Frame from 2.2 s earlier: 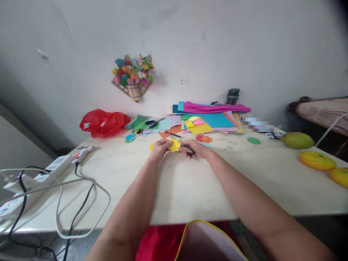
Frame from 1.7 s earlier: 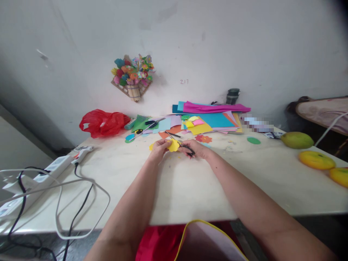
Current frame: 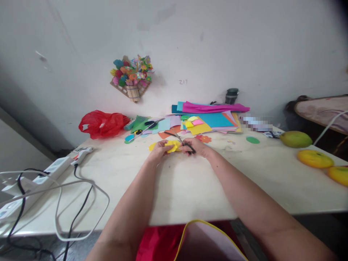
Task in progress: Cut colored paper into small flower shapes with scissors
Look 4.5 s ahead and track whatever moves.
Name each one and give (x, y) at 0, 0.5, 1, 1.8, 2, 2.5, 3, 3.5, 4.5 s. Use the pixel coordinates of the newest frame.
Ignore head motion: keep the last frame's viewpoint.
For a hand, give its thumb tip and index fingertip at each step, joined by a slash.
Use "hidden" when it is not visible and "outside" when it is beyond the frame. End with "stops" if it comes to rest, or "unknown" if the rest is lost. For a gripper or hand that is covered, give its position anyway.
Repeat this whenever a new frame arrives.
right hand: (179, 150)/(182, 147) (180, 147)/(180, 140) (180, 146)/(180, 139) (176, 147)/(179, 150) stops

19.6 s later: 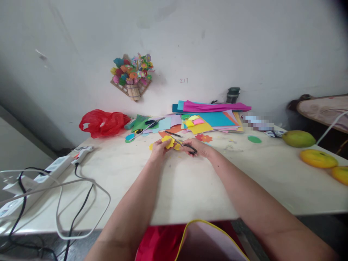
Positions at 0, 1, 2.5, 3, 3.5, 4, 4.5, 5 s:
black-handled scissors: (185, 146) (189, 138) (190, 132) (191, 138) (194, 140) (193, 143) (200, 144) (200, 144)
yellow paper flower: (169, 142) (173, 141) (172, 139) (155, 144) (158, 145) (156, 146) stops
left hand: (172, 140)/(171, 140) (171, 140)/(170, 141) (168, 136)/(166, 141) (152, 140)/(150, 142) (164, 147)/(160, 139) (163, 142)/(163, 139) (171, 145)/(173, 141) (173, 135)/(178, 142)
right hand: (179, 150)/(184, 151) (181, 144)/(182, 141) (182, 140)/(183, 134) (188, 144)/(191, 141) (196, 144)/(196, 143) (192, 147)/(188, 141) (184, 145)/(183, 148) (183, 140)/(183, 142)

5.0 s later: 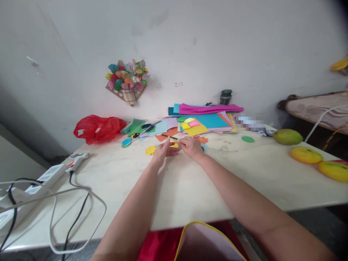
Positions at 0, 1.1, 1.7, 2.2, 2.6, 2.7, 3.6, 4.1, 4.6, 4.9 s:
light blue paper flower: (205, 147) (205, 147) (205, 147) (203, 145) (184, 136) (180, 139) (175, 147) stops
left hand: (170, 139)/(175, 145) (172, 145)/(173, 146) (174, 146)/(172, 148) (176, 146)/(173, 148) (176, 145)/(175, 145) (176, 145)/(174, 146) (176, 147)/(173, 150) (176, 146)/(173, 149) (168, 139)/(174, 147) (174, 144)/(175, 149)
right hand: (179, 142)/(180, 145) (211, 134)/(211, 134) (201, 143)/(207, 142) (205, 144)/(203, 142) (186, 134)/(187, 133) (182, 137)/(183, 135) (177, 143)/(177, 140) (175, 144)/(179, 147) stops

